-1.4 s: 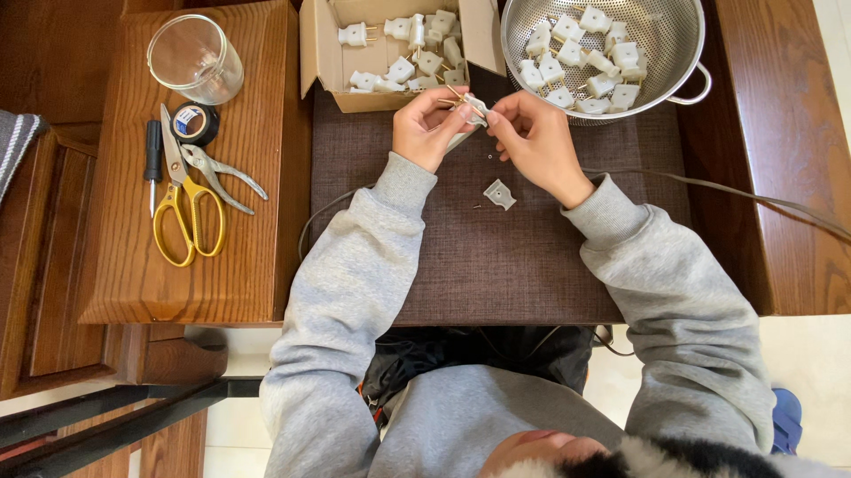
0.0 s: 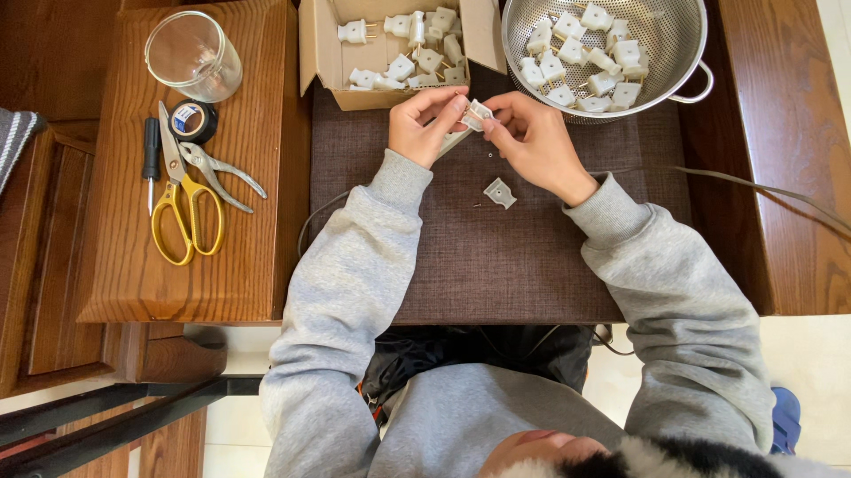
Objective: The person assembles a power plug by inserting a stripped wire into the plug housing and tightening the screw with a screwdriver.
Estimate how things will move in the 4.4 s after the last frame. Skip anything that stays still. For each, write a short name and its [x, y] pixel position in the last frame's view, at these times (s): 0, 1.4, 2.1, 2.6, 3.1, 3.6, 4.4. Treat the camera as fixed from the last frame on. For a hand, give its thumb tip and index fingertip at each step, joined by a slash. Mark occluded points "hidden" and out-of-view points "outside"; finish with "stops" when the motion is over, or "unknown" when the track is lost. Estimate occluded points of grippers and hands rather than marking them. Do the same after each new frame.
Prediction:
white plug housing with brass prongs: [476, 116] [494, 113] [486, 115] [475, 123] stops
left hand: [464, 101]/[466, 91] [475, 114]/[471, 106] [473, 113]/[466, 93] [470, 110]/[470, 94] [473, 114]/[478, 104] [473, 115]/[481, 110] [470, 114]/[479, 115]

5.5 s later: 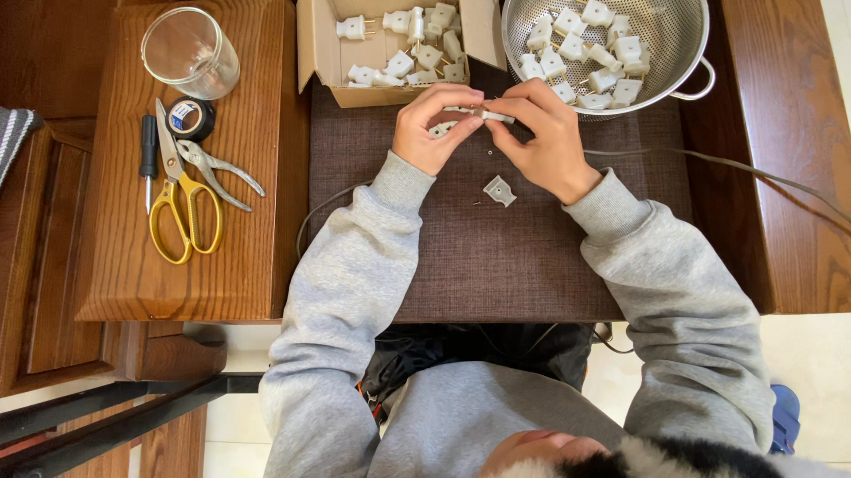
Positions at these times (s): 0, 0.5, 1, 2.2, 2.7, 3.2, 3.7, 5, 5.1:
gray power cord: [725, 161] [722, 156] [722, 155] [724, 149] [725, 156] [726, 175] stops
left hand: [480, 117]/[480, 100] [479, 121]/[473, 119] [484, 124]/[476, 116] [484, 122]/[483, 119] [489, 123]/[488, 95] [477, 112]/[480, 89] [479, 120]/[486, 108] stops

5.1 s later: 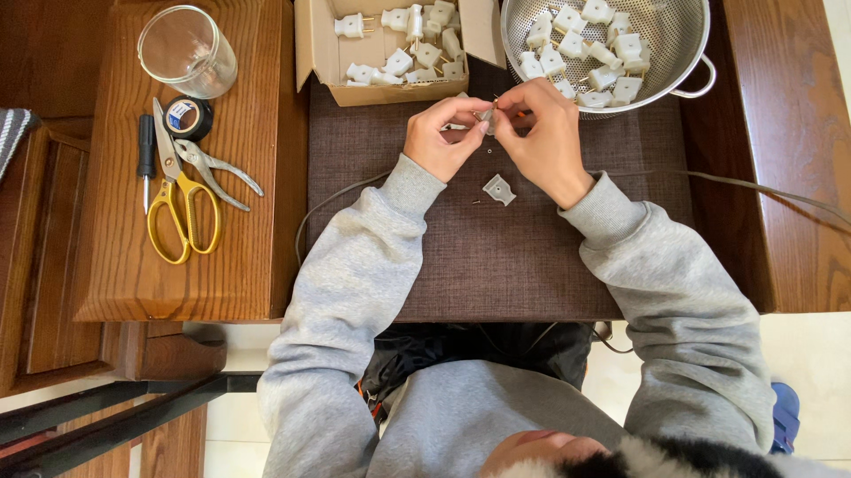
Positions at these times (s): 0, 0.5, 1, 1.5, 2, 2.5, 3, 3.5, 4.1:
left hand: [486, 123]/[489, 108] [486, 126]/[498, 110] [482, 118]/[484, 102] [485, 121]/[481, 105] [483, 122]/[491, 88] [479, 115]/[490, 89] [480, 117]/[492, 94] [483, 124]/[499, 95] [481, 120]/[491, 89]

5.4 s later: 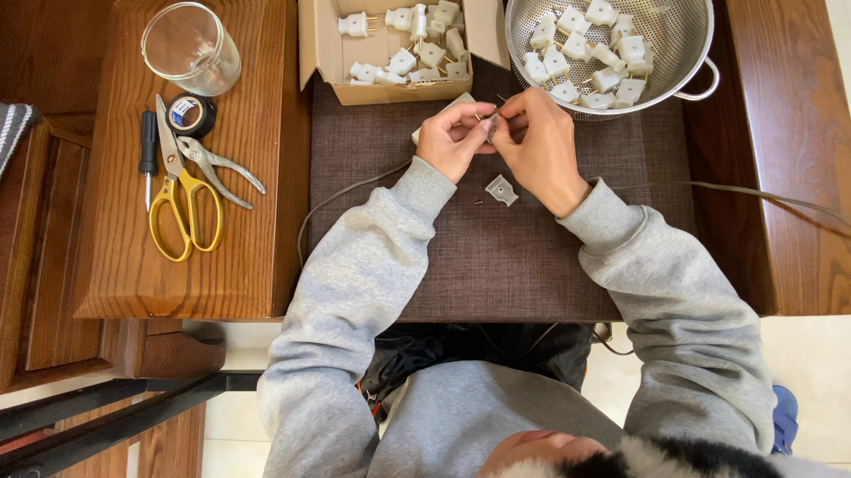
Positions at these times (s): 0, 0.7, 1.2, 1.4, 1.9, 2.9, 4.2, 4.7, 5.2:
left hand: [491, 122]/[494, 106] [495, 123]/[504, 99] [490, 121]/[497, 91] [489, 116]/[493, 87] [490, 119]/[498, 92] [483, 110]/[485, 84] [485, 112]/[489, 96] [491, 117]/[491, 101] [490, 115]/[499, 103]
right hand: [503, 122]/[507, 116] [505, 118]/[510, 119] [498, 115]/[506, 117] [494, 112]/[505, 104] [494, 116]/[498, 116] [487, 121]/[486, 106] [496, 119]/[493, 108] [502, 117]/[499, 112] [502, 125]/[497, 118]

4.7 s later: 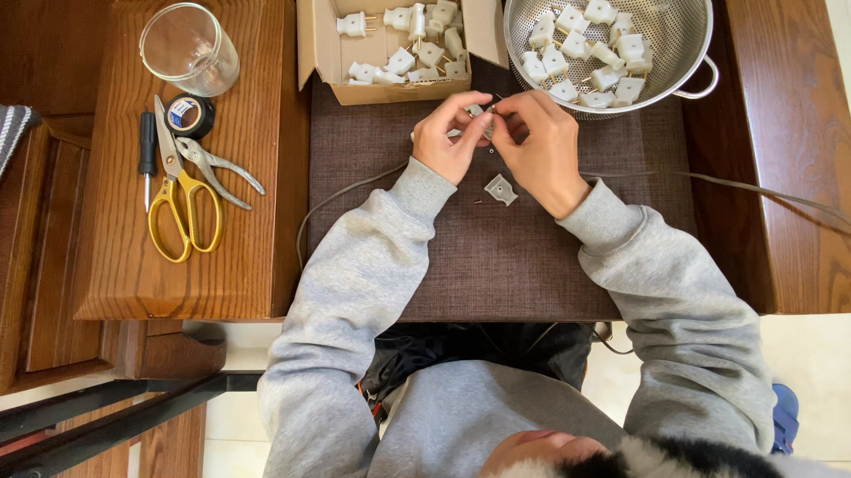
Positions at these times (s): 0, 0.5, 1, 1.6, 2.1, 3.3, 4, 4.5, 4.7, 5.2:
right hand: [500, 117]/[497, 112] [501, 124]/[496, 118] [491, 117]/[495, 113] [487, 114]/[490, 107] [487, 114]/[490, 109] [479, 126]/[485, 111] [482, 124]/[485, 109] [482, 125]/[490, 106] [486, 115]/[492, 110] [495, 120]/[491, 121]

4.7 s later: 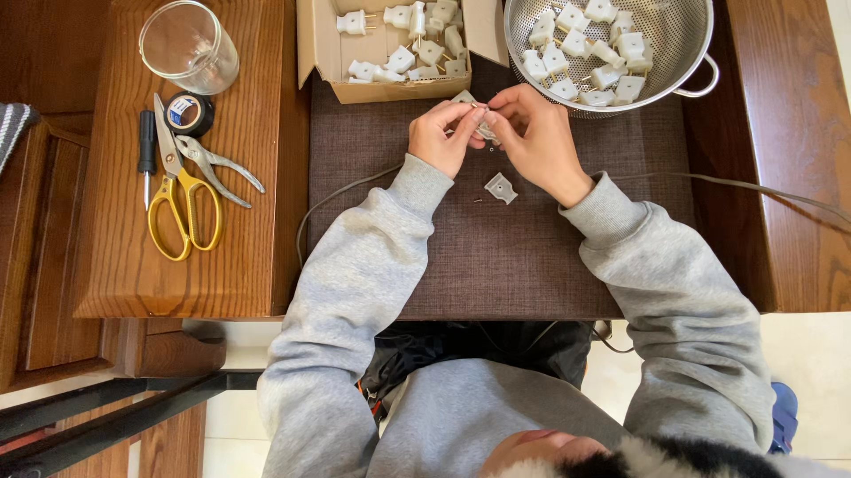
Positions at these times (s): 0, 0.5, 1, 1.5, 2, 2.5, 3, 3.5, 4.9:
white plug housing with brass prongs: [485, 126] [486, 127] [485, 129] [483, 117] [480, 114] [479, 112] [474, 108] [469, 107] [460, 107]
gray power cord: [725, 181] [726, 181] [726, 179] [726, 183] [726, 188] [727, 181] [727, 184] [725, 199] [726, 209]
left hand: [479, 110]/[485, 111] [483, 112]/[489, 103] [482, 110]/[489, 102] [475, 102]/[486, 91] [468, 98]/[479, 94] [467, 98]/[478, 91] [461, 94]/[470, 87] [456, 90]/[467, 85] [447, 86]/[462, 90]
right hand: [487, 114]/[492, 108] [495, 118]/[491, 119] [492, 119]/[494, 124] [489, 123]/[488, 125] [483, 122]/[485, 131] [487, 118]/[487, 130] [489, 114]/[492, 122] [491, 115]/[493, 126] [488, 117]/[486, 117]

